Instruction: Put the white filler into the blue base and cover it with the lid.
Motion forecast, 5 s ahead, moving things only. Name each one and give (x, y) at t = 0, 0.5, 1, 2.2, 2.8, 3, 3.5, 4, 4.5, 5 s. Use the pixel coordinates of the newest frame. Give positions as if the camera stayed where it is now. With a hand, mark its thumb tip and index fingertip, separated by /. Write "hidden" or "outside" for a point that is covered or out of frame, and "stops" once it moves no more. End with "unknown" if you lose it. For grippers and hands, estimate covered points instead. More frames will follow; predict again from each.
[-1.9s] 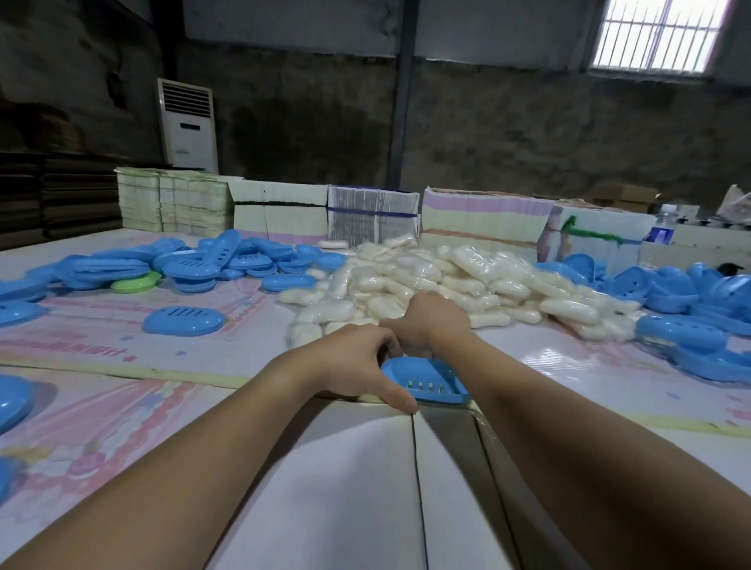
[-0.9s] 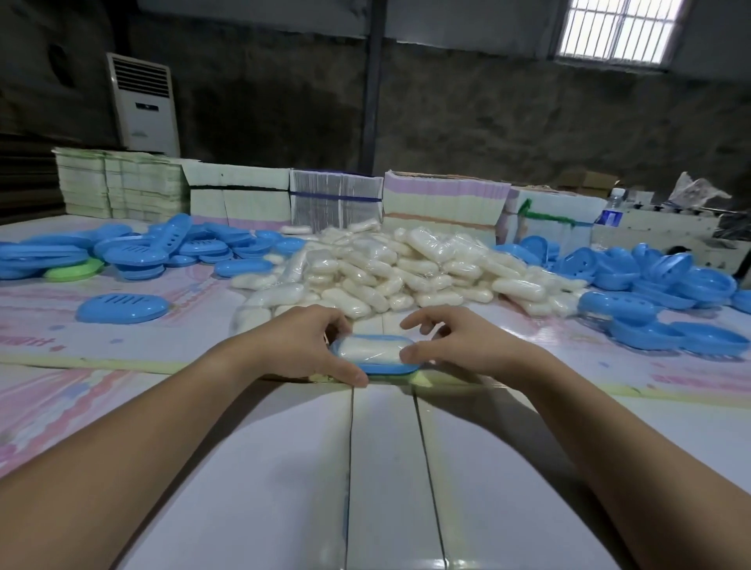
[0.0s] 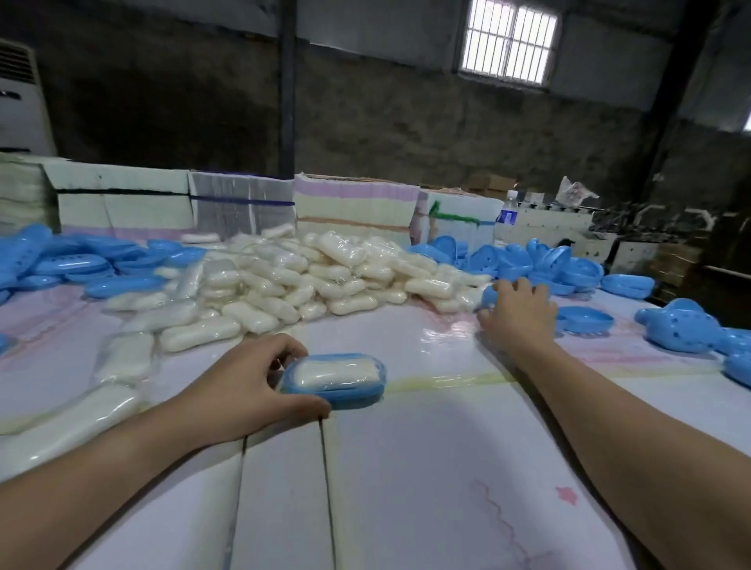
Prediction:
blue slotted soap box base: (334, 391) (337, 391) (335, 390) (331, 391) (331, 387) (332, 389) (329, 392) (327, 376) (324, 370) (319, 366)
white wrapped filler bar: (336, 374) (337, 373) (334, 375) hidden (310, 380) (304, 382) hidden hidden hidden hidden
blue lid with heart holes: (498, 299) (463, 304) (364, 332) (330, 365) (332, 358) (330, 362) (323, 367) (321, 357) (317, 351) (313, 348)
left hand: (325, 411)/(310, 368) (326, 413)/(313, 367) (330, 411)/(309, 369) (326, 401)/(308, 367) (322, 397)/(303, 362) (322, 397)/(305, 361) (321, 399)/(316, 335) (319, 377)/(313, 354) (310, 370)/(311, 339) (312, 358)/(315, 325)
right hand: (484, 312)/(498, 295) (459, 303)/(447, 286) (394, 310)/(377, 298) (346, 378)/(332, 337) (351, 364)/(341, 337) (353, 370)/(340, 340) (341, 379)/(329, 342) (342, 391)/(327, 327) (335, 384)/(325, 332) (326, 373)/(319, 331)

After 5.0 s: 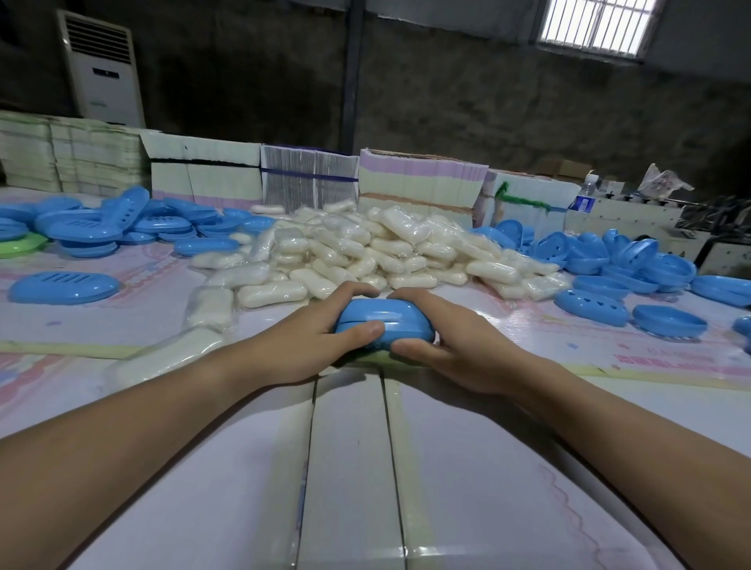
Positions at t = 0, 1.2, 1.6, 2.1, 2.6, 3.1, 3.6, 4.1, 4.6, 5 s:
blue slotted soap box base: (385, 334) (372, 297) (369, 298) (367, 296) (368, 298) (366, 291) (366, 292) (370, 303) (376, 313) (369, 316)
blue lid with heart holes: (385, 314) (383, 281) (380, 280) (378, 273) (378, 279) (374, 270) (374, 274) (382, 289) (387, 300) (380, 304)
left hand: (381, 325)/(383, 295) (377, 288)/(378, 278) (374, 285)/(374, 277) (369, 280)/(370, 274) (368, 284)/(371, 274) (366, 280)/(368, 269) (368, 282)/(370, 269) (373, 291)/(376, 281) (388, 297)/(390, 288) (383, 293)/(390, 289)
right hand: (392, 341)/(387, 300) (401, 287)/(387, 270) (401, 290)/(386, 270) (399, 285)/(388, 265) (396, 290)/(380, 270) (402, 280)/(392, 253) (399, 287)/(393, 262) (388, 306)/(381, 274) (388, 300)/(365, 268) (380, 298)/(359, 265)

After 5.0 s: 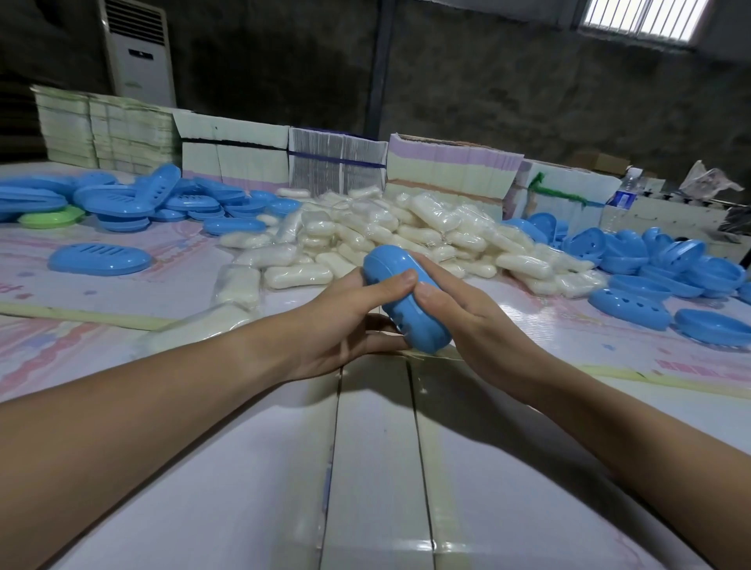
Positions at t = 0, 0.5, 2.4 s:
blue slotted soap box base: (400, 302) (397, 282) hidden
blue lid with heart holes: (412, 290) (408, 264) hidden
left hand: (417, 279)/(422, 276) (401, 254)/(398, 258) unknown
right hand: (414, 283)/(394, 249) (412, 310)/(422, 259) unknown

